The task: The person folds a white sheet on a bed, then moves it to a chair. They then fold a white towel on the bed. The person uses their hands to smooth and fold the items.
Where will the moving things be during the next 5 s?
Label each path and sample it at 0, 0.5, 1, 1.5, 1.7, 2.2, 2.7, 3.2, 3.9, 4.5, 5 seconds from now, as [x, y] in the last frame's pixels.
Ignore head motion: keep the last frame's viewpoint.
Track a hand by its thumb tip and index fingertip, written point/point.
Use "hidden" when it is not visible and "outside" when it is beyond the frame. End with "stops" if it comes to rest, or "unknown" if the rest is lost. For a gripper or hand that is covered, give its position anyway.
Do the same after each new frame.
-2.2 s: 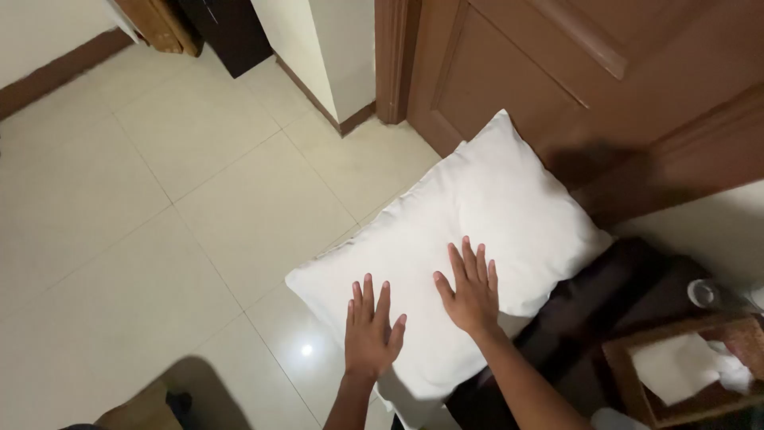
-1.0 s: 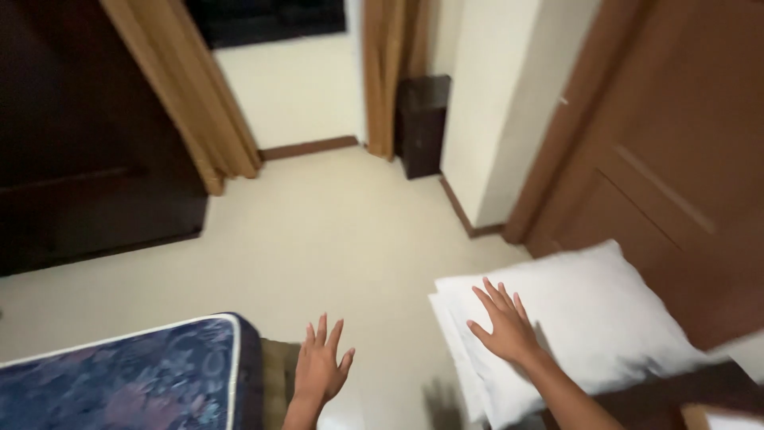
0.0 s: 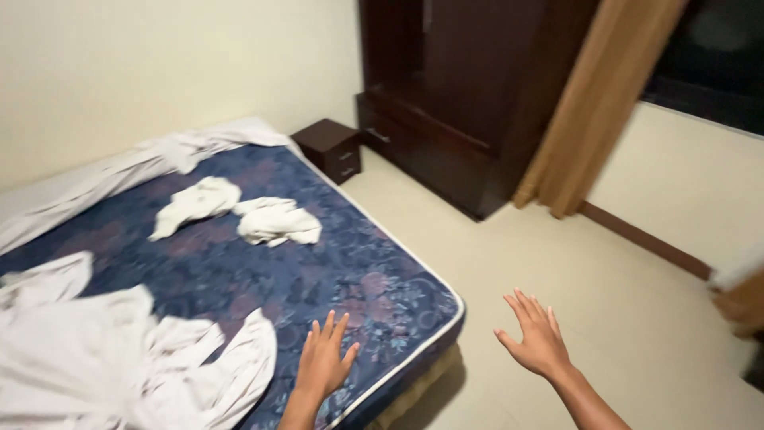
large white sheet: [107, 358] [107, 358] [107, 358] [107, 358] [107, 358] [107, 358] [107, 358] [107, 358] [143, 231] [129, 248] [71, 289]
left hand: [356, 345]/[344, 314] [295, 380]/[275, 355] [201, 394]/[176, 378] [170, 373]/[146, 363] [164, 366]/[142, 358] [159, 352]/[137, 346] [175, 339]/[143, 337] [165, 345]/[174, 306] [172, 305]/[181, 287] [203, 308]/[203, 291] [212, 305]/[191, 287]
right hand: [498, 331]/[508, 295] [431, 302]/[428, 267] [331, 285]/[323, 255] [278, 270]/[267, 245] [262, 269]/[251, 247] [236, 271]/[221, 253] [213, 289]/[173, 283] [231, 293]/[188, 298] [238, 284]/[212, 266] [222, 298]/[194, 279] [223, 285]/[193, 280]

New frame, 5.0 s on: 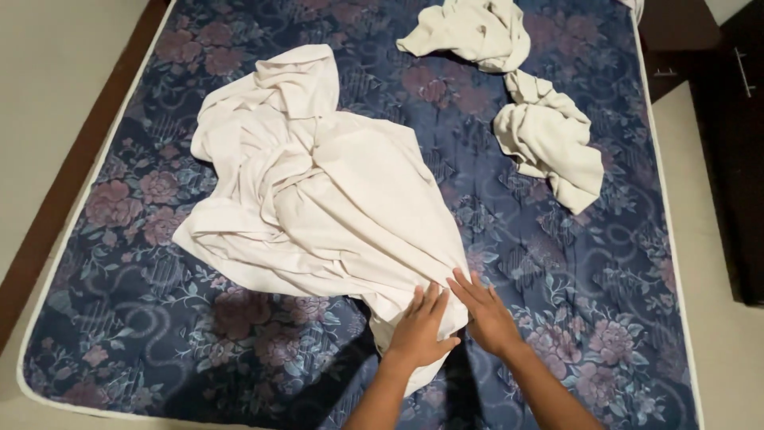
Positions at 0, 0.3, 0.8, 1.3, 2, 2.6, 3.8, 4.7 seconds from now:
large white sheet: [334, 203] [344, 206] [344, 206] [438, 296] [420, 300] [393, 264] [354, 250] [278, 233]
left hand: [455, 342]/[444, 291] [399, 316]/[392, 285] [377, 297]/[368, 257] [420, 328]/[405, 263] [405, 340]/[409, 294] [448, 328]/[436, 288] [416, 382]/[391, 346] [235, 374]/[198, 327]
right hand: [476, 312]/[450, 278] [457, 336]/[450, 265] [438, 332]/[449, 273] [420, 345]/[448, 280] [429, 344]/[423, 308] [466, 344]/[462, 298] [464, 350]/[472, 296] [266, 366]/[226, 306]

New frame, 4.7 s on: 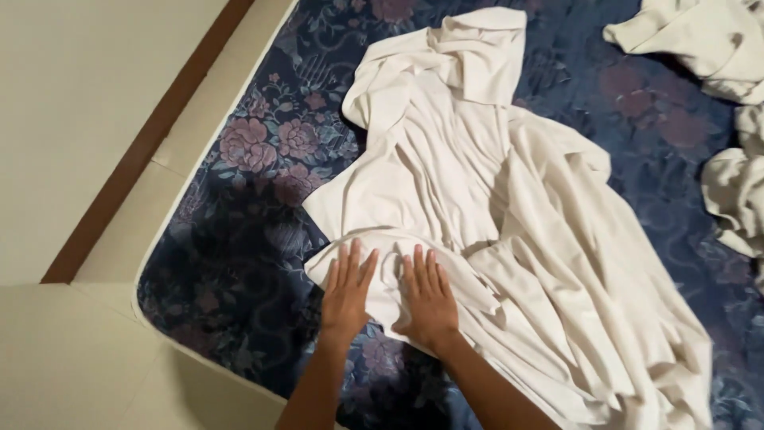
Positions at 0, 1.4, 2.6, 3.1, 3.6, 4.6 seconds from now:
large white sheet: [501, 239] [555, 330] [607, 386] [618, 404] [599, 383] [626, 406]
left hand: [360, 305]/[375, 249] [442, 342]/[456, 314] outside outside outside [487, 344]/[505, 316]
right hand: [394, 330]/[409, 256] [489, 366]/[486, 322] outside outside outside [557, 402]/[611, 386]

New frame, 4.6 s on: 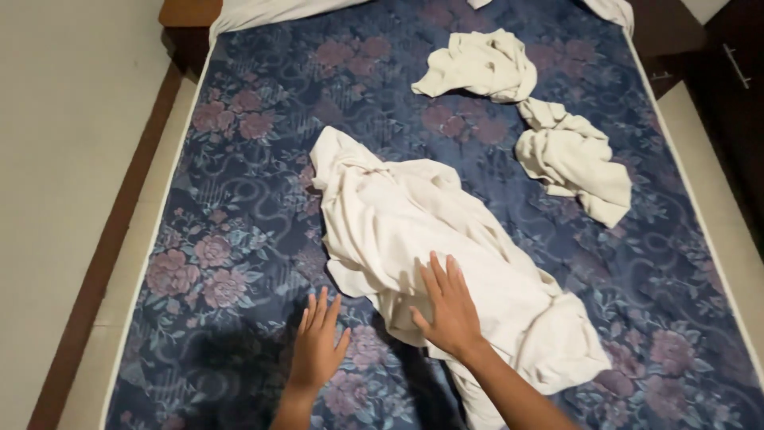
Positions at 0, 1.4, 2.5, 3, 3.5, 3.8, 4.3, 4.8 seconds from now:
large white sheet: [442, 263] [445, 257] [476, 266] [499, 292] [513, 301] [527, 307] [536, 303] [544, 301]
left hand: [348, 329]/[336, 297] [361, 280]/[373, 246] [431, 287]/[402, 240] [492, 339]/[519, 277] [527, 374]/[549, 312] [538, 377]/[557, 316] [545, 394]/[566, 319] [542, 383]/[564, 321]
right hand: [412, 311]/[423, 263] [375, 289]/[389, 248] [464, 268]/[452, 226] [572, 357]/[557, 297] [570, 395]/[592, 345] [543, 390]/[569, 335] [552, 364]/[572, 323] [549, 362]/[571, 325]

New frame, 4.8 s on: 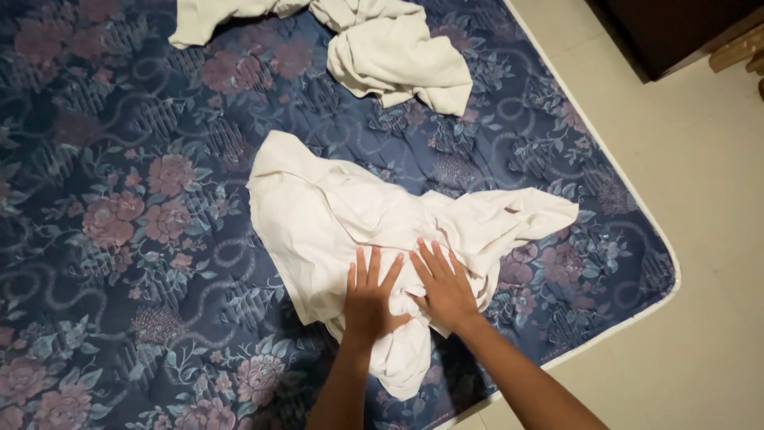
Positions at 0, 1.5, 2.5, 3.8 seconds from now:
left hand: [408, 317]/[401, 256] [412, 272]/[393, 239] [402, 275]/[396, 240] [400, 306]/[388, 252]
right hand: [409, 295]/[413, 252] [476, 279]/[470, 240] [423, 339]/[403, 270] [420, 305]/[394, 256]

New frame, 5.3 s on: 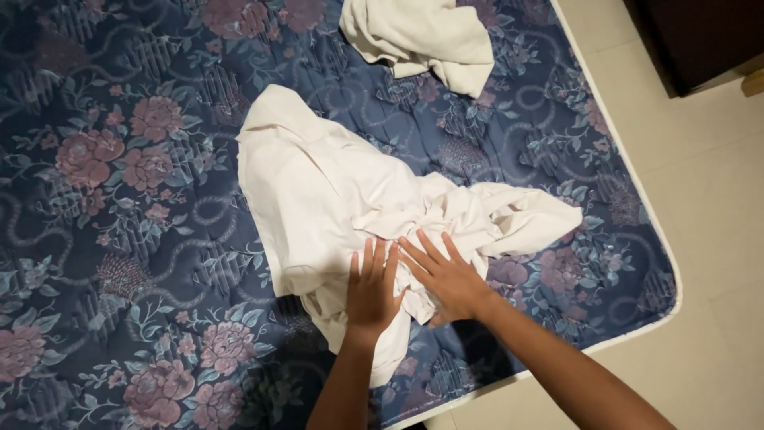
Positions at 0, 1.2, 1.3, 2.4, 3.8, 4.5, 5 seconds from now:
large white sheet: [372, 221] [376, 217] [376, 216] [421, 252] outside outside outside
left hand: [405, 288]/[394, 245] [405, 293]/[400, 238] [408, 299]/[401, 236] [435, 320]/[466, 286] outside outside outside
right hand: [436, 329]/[400, 252] [409, 311]/[409, 239] [420, 291]/[407, 236] [486, 343]/[475, 296] outside outside outside

